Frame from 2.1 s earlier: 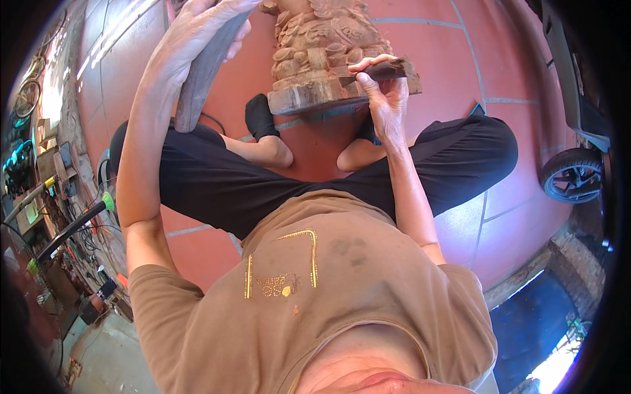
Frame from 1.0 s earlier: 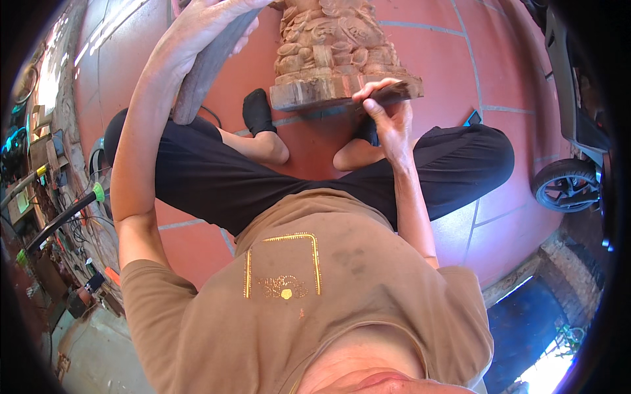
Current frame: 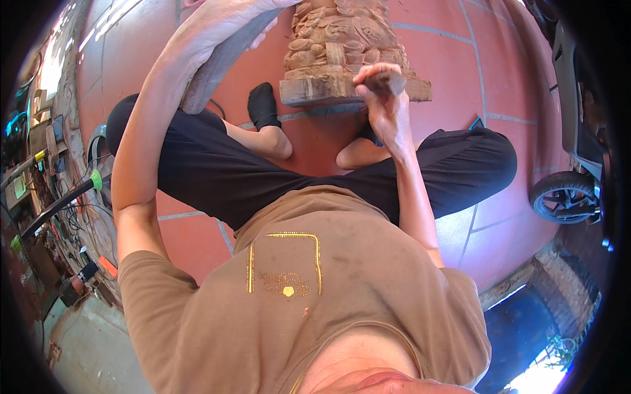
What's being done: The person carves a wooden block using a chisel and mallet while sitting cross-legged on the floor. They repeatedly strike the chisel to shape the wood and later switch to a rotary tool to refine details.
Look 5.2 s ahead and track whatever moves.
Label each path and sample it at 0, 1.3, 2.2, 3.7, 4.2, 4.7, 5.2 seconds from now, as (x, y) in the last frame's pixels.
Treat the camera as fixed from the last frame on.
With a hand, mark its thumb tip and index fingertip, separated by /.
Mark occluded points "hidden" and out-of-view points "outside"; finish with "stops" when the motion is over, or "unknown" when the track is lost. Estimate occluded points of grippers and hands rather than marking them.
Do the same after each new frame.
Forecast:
long wooden mallet: (251, 22) (251, 31) (262, 33) (367, 19) (344, 16) (390, 23) (382, 32)
dark-handled chisel: (380, 85) (396, 87) (387, 74) (377, 65) (383, 70) stops
left hand: outside (296, 5)/(292, 5) (304, 22)/(300, 13) (393, 53)/(376, 10) (378, 51)/(346, 15) (436, 67)/(408, 24) (416, 74)/(390, 35)
right hand: (357, 87)/(366, 72) (392, 82)/(402, 76) (376, 70)/(389, 62) (361, 63)/(372, 55) (371, 64)/(382, 58) (367, 67)/(378, 60) (363, 70)/(376, 62)

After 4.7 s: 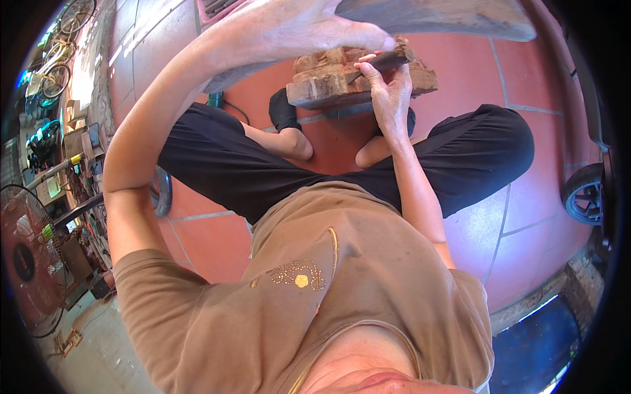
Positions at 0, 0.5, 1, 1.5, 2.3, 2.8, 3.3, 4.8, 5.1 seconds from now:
long wooden mallet: (340, 12) (344, 23) (339, 37) (339, 11) (343, 33) (352, 23) (311, 47) (268, 119) (266, 116)
dark-handled chisel: (381, 63) (381, 67) (381, 69) (382, 69) (382, 73) (380, 72) (397, 72) (290, 94) (294, 87)
left hand: (391, 40)/(365, 8) (383, 54)/(356, 24) (378, 68)/(375, 21) (383, 43)/(344, 6) (372, 65)/(353, 26) (390, 59)/(375, 13) (341, 67)/(331, 41) (278, 116)/(281, 112) (275, 113)/(278, 107)
right hand: (363, 63)/(374, 54) (360, 66)/(372, 57) (356, 68)/(366, 59) (366, 66)/(376, 57) (363, 73)/(373, 64) (364, 71)/(371, 63) (384, 67)/(396, 60) (278, 111)/(270, 89) (280, 100)/(270, 79)

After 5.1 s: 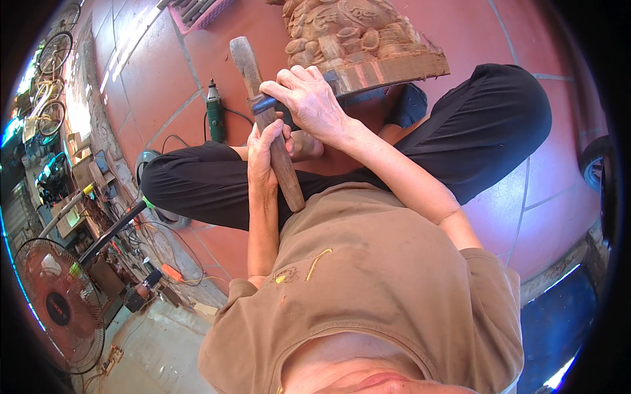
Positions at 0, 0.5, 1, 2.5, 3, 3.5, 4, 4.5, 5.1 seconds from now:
long wooden mallet: (268, 126) (237, 134) (237, 134) (243, 140) (231, 145) (228, 141) (231, 150) stops
dark-handled chisel: (292, 93) (294, 88) (291, 88) (293, 86) (297, 85) (296, 85) (306, 59) (295, 100) (297, 96)
left hand: (277, 122)/(279, 113) (249, 133)/(248, 123) (256, 144)/(249, 131) (256, 152)/(254, 138) (247, 152)/(245, 139) (243, 145)/(242, 135) (246, 156)/(244, 145) unknown
right hand: (280, 108)/(263, 89) (288, 95)/(265, 81) (284, 95)/(265, 82) (286, 94)/(270, 80) (287, 95)/(272, 79) (287, 94)/(272, 80) (298, 75)/(287, 54) (290, 106)/(273, 98) (292, 101)/(277, 95)

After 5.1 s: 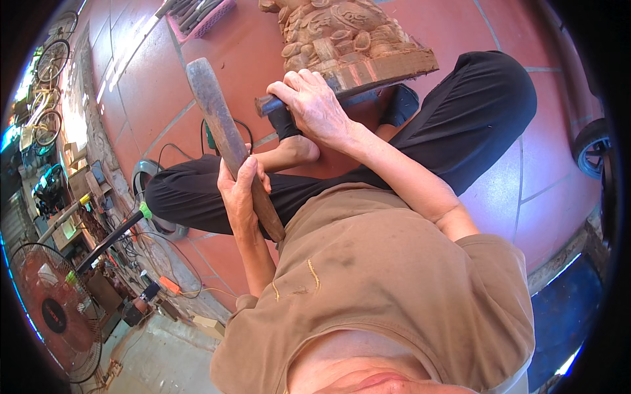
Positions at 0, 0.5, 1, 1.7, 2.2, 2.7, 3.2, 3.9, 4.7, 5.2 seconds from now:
long wooden mallet: (234, 152) (254, 148) (257, 148) (233, 155) (233, 156) (234, 156) (217, 162) (263, 148) (246, 149) (250, 149)
dark-handled chisel: (295, 96) (296, 93) (299, 93) (297, 102) (298, 101) (298, 99) (299, 96) (302, 94) (370, 41) (357, 42)
left hand: (250, 156)/(247, 146) (271, 160)/(265, 147) (275, 160)/(268, 147) (253, 166)/(248, 152) (252, 165)/(248, 153) (256, 167)/(250, 153) (242, 175)/(234, 155) (285, 167)/(273, 152) (264, 154)/(259, 150) (268, 156)/(263, 149)
right hand: (290, 101)/(275, 94) (290, 99)/(275, 89) (291, 100)/(276, 91) (293, 108)/(279, 98) (293, 105)/(280, 99) (293, 105)/(279, 98) (292, 102)/(279, 92) (291, 102)/(283, 91) (358, 28)/(366, 23) (336, 38)/(346, 30)

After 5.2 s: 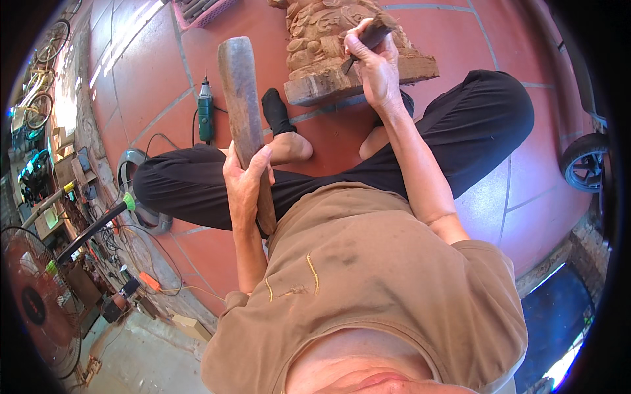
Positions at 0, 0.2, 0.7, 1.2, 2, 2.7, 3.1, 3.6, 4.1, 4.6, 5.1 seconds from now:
long wooden mallet: (248, 138) (248, 133) (323, 7) (269, 16) (223, 115) (227, 115) (222, 129) (232, 127) (251, 125) (238, 126) (227, 136)
dark-handled chisel: (366, 42) (364, 41) (362, 49) (357, 44) (293, 83) (296, 80) (296, 78) (297, 78) (296, 79) (297, 80) (350, 35)
left hand: (267, 146)/(261, 140) (269, 140)/(260, 130) (370, 38)/outside (322, 32)/(294, 4) (231, 111)/(236, 104) (236, 117)/(240, 108) (234, 126)/(239, 117) (246, 126)/(250, 119) (267, 133)/(267, 126) (247, 123)/(250, 120) (235, 134)/(239, 129)
right hand: (346, 36)/(356, 30) (343, 36)/(352, 28) (345, 39)/(351, 27) (337, 40)/(344, 34) (289, 92)/(275, 77) (291, 88)/(277, 74) (291, 85)/(276, 71) (293, 85)/(279, 72) (289, 86)/(279, 70) (289, 84)/(278, 74) (325, 36)/(337, 26)

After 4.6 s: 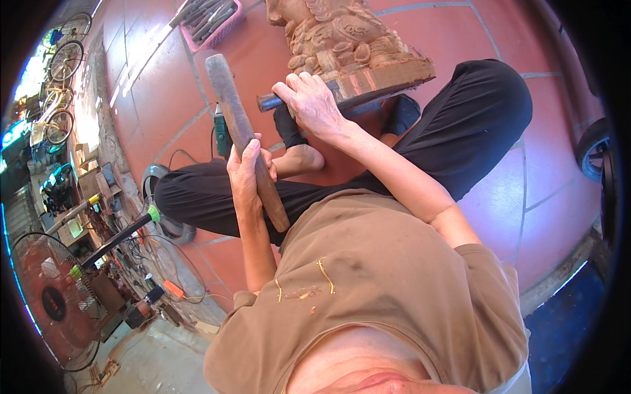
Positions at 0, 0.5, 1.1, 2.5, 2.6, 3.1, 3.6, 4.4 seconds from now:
long wooden mallet: (246, 143) (237, 152) (246, 146) (302, 31) (301, 56) (312, 54) (245, 84) (317, 74)
dark-handled chisel: (298, 96) (341, 48) (356, 48) (366, 56) (356, 63) (351, 64) (369, 59) hidden
left hand: (254, 140)/(258, 137) (244, 150)/(249, 145) (256, 146)/(258, 141) (339, 47)/(302, 23) (329, 70)/(305, 33) (330, 74)/(315, 38) (270, 92)/(259, 79) (342, 97)/(329, 58)
right hand: (291, 101)/(280, 92) (317, 52)/(327, 41) (333, 48)/(341, 40) (343, 57)/(352, 50) (343, 56)/(352, 50) (341, 56)/(348, 47) (351, 57)/(360, 50) (344, 71)/(349, 58)

